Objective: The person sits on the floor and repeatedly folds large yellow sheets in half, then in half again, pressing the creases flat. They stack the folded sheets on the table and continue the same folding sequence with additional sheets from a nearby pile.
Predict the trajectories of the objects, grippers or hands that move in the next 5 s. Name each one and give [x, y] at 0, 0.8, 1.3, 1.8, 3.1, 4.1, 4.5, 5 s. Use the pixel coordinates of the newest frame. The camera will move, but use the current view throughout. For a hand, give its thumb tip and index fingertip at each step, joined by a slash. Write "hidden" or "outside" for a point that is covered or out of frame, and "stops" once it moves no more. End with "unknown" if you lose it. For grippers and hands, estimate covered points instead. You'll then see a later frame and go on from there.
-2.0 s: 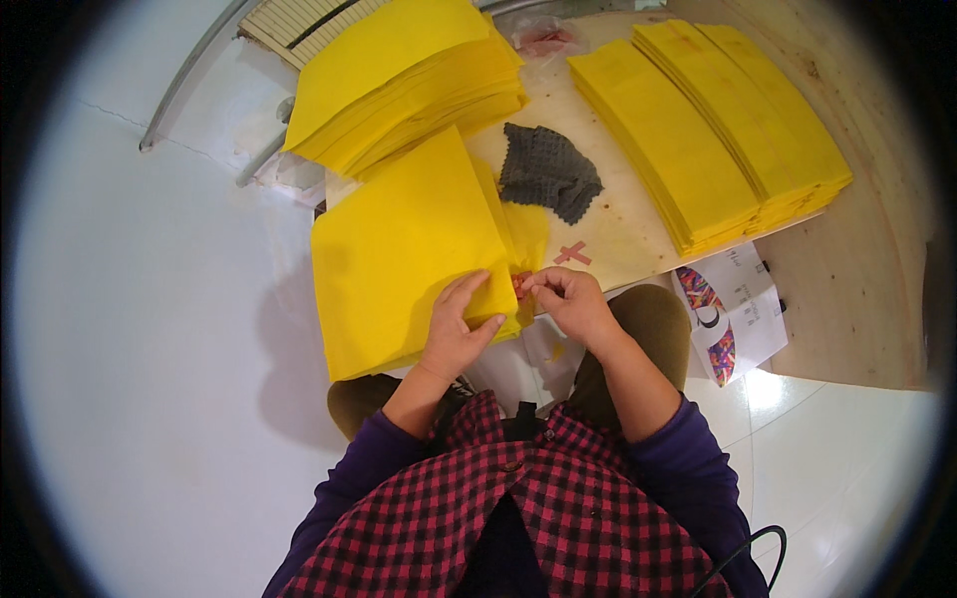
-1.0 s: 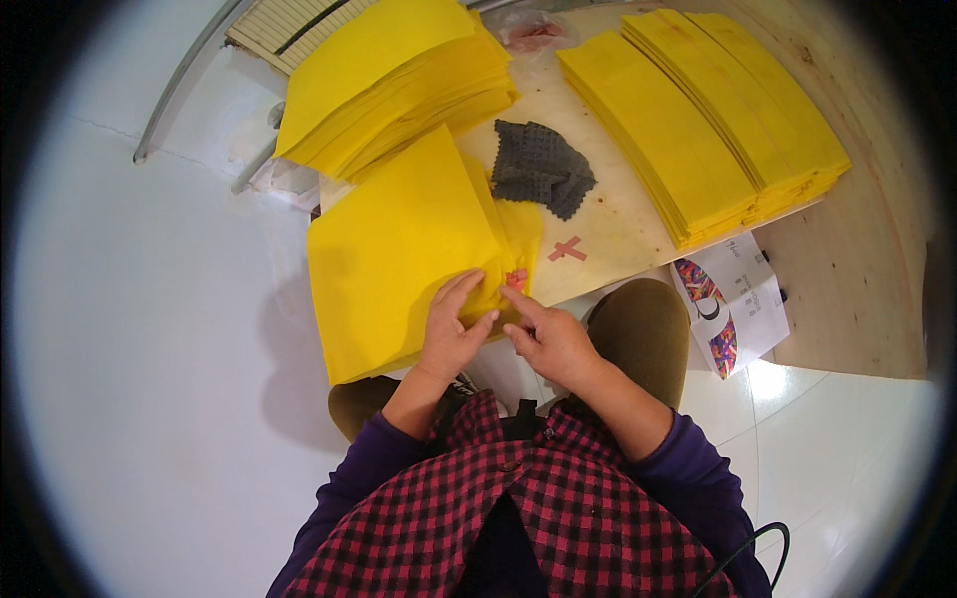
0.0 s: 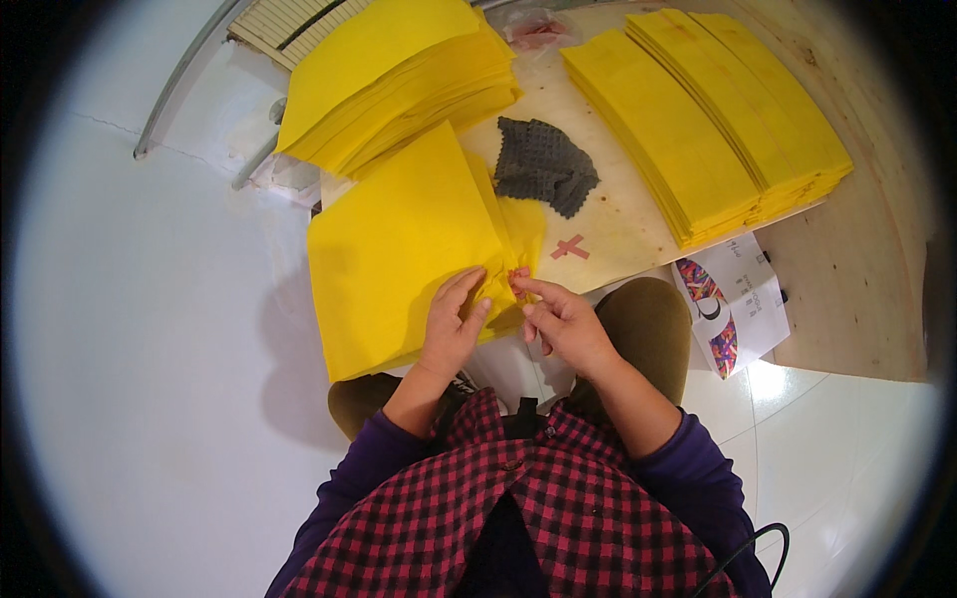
left hand: [488, 302]/[480, 272] [448, 286]/[464, 285] [422, 284]/[440, 273] [410, 284]/[424, 266] [436, 291]/[449, 269] stops
right hand: [525, 307]/[513, 282] [533, 308]/[519, 291] [531, 309]/[516, 294] [530, 308]/[518, 298] [481, 293]/[477, 278] [518, 280]/[515, 263] [515, 282]/[508, 262] [509, 281]/[495, 262]

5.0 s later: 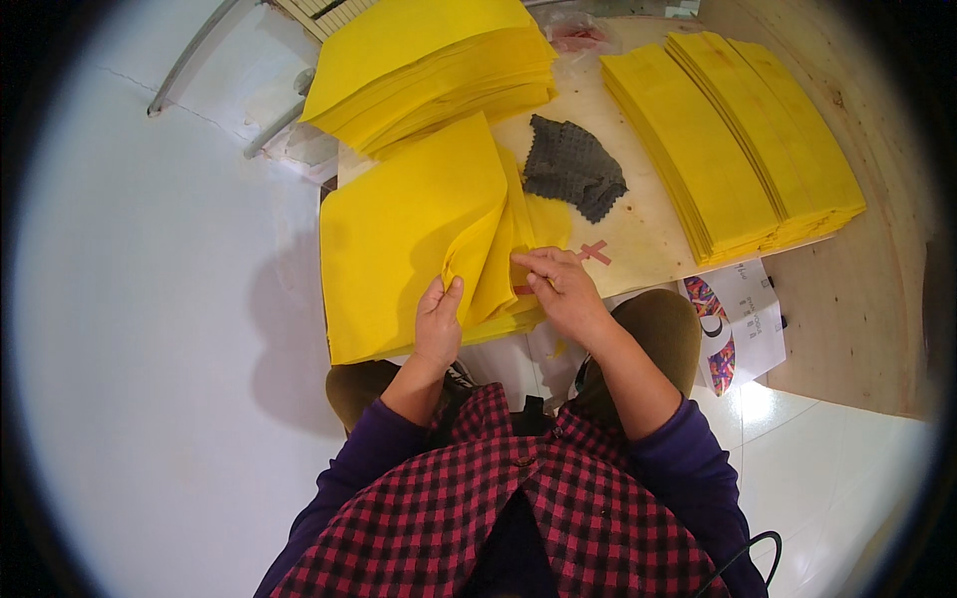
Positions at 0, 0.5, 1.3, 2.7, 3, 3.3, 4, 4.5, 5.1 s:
left hand: [458, 277]/[469, 262] [457, 276]/[469, 261] [459, 278]/[470, 262] [459, 278]/[468, 262] [457, 277]/[471, 267] [461, 280]/[474, 277] [484, 291]/[486, 267] [477, 283]/[483, 268] [454, 274]/[474, 283]
right hand: [530, 279]/[517, 258] [529, 284]/[520, 256] [519, 310]/[523, 257] [516, 308]/[520, 275] [525, 301]/[528, 279] [504, 298]/[511, 266] [481, 277]/[490, 282] [501, 288]/[510, 294] [528, 297]/[534, 303]

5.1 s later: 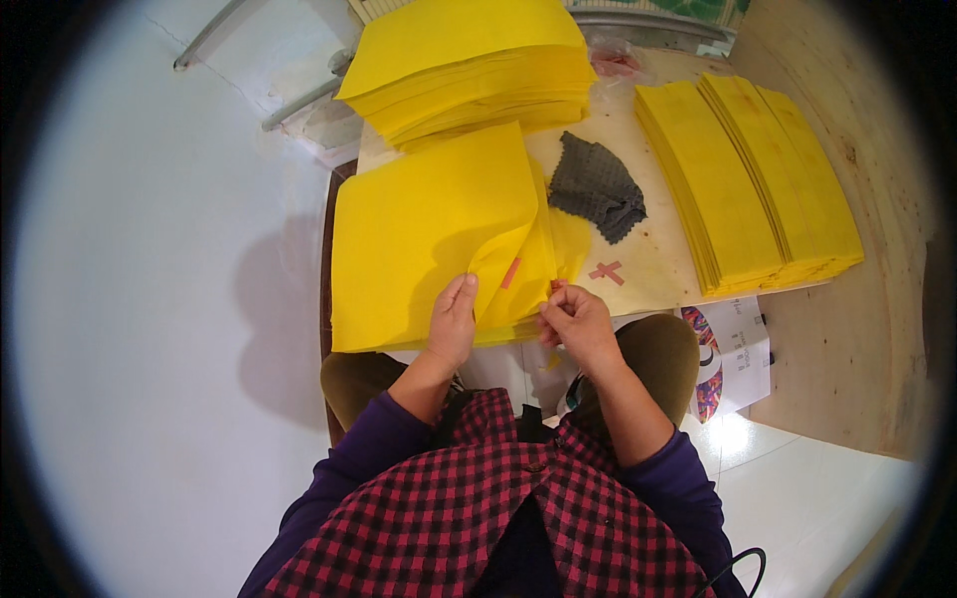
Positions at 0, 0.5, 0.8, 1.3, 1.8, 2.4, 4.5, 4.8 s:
large yellow paper sheets: [432, 233] [429, 234] [431, 234] [433, 240] [433, 240] [423, 226] [419, 247] [417, 246]
left hand: [472, 275]/[488, 287] [469, 275]/[489, 282] [481, 281]/[491, 289] [511, 292]/[503, 257] [415, 341]/[398, 293] [352, 325]/[340, 286] [352, 328]/[349, 305] [353, 326]/[349, 302]
right hand: [541, 307]/[546, 313] [519, 309]/[514, 278] [531, 297]/[531, 247] [527, 260]/[523, 250] [532, 256]/[530, 246] [545, 252]/[546, 242] [553, 269]/[546, 251] [554, 272]/[546, 254]

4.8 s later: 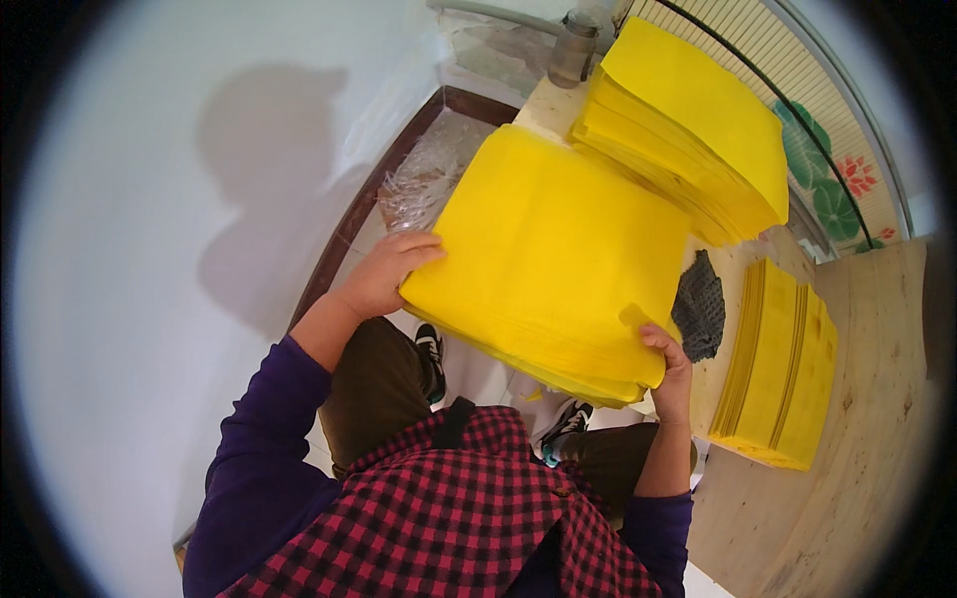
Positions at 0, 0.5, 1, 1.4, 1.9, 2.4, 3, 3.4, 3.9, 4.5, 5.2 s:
left hand: [423, 281]/[440, 256] [400, 288]/[411, 279] [429, 283]/[439, 273] [420, 272]/[433, 257] [425, 276]/[435, 260] [423, 267]/[431, 261] [422, 276]/[429, 268] [420, 276]/[429, 267] [417, 282]/[427, 271] [400, 269]/[410, 248] [420, 284]/[433, 275]
right hand: [636, 357]/[644, 341] [635, 360]/[641, 344] [636, 361]/[639, 349] [636, 361]/[638, 351] [635, 363]/[639, 350] [635, 365]/[638, 355] [635, 367]/[638, 360] [633, 368]/[639, 359] [635, 368]/[639, 359] [634, 365]/[638, 358] [630, 369]/[648, 347]

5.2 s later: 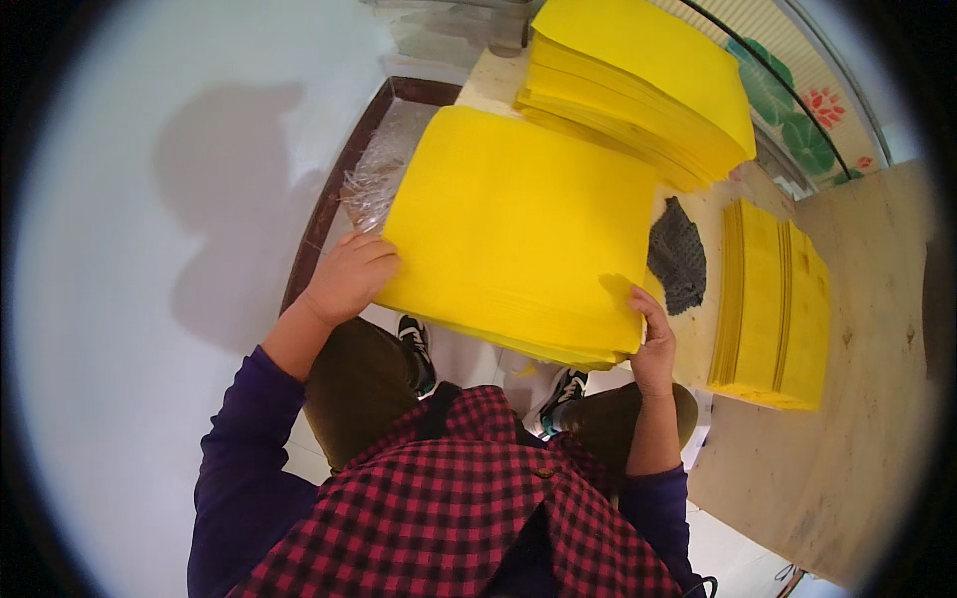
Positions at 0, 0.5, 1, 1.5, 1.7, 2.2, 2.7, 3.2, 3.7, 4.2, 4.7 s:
left hand: [383, 275]/[395, 263] [382, 273]/[394, 262] [384, 275]/[396, 263] [384, 276]/[392, 263] [384, 274]/[391, 263] [385, 274]/[389, 263] [382, 279]/[390, 262] [431, 329]/[437, 268] [383, 263]/[399, 229] [387, 233]/[393, 227] [397, 210]/[404, 215]
right hand: [613, 328]/[629, 303] [614, 329]/[625, 308] [615, 329]/[625, 311] [616, 329]/[626, 312] [615, 330]/[625, 312] [615, 330]/[625, 313] [620, 327]/[625, 315] [629, 316]/[625, 304] [635, 299]/[636, 289] [639, 293]/[638, 281] [642, 274]/[637, 273]

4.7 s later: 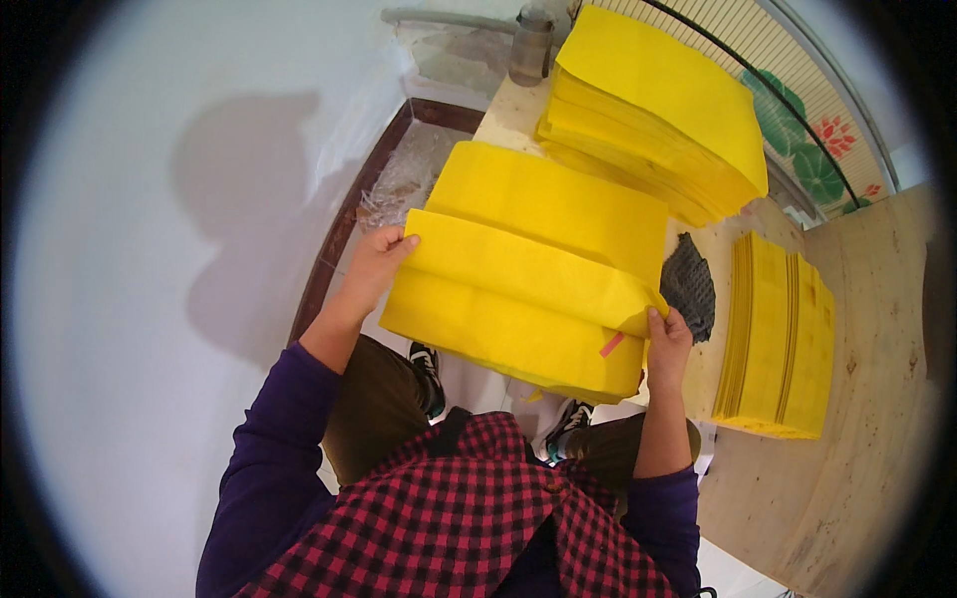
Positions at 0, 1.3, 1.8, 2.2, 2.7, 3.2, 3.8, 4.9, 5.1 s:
left hand: [417, 238]/[422, 244] [431, 254]/[420, 206] [507, 318]/[522, 264] [507, 317]/[517, 261] [505, 315]/[510, 264] [499, 312]/[508, 264] unknown
right hand: [653, 309]/[648, 308] [653, 309]/[659, 295] [653, 301]/[657, 291] [651, 304]/[654, 292] [648, 310]/[659, 296] [486, 292]/[519, 248] [666, 318]/[680, 294] [564, 300]/[603, 267] [577, 301]/[620, 270]

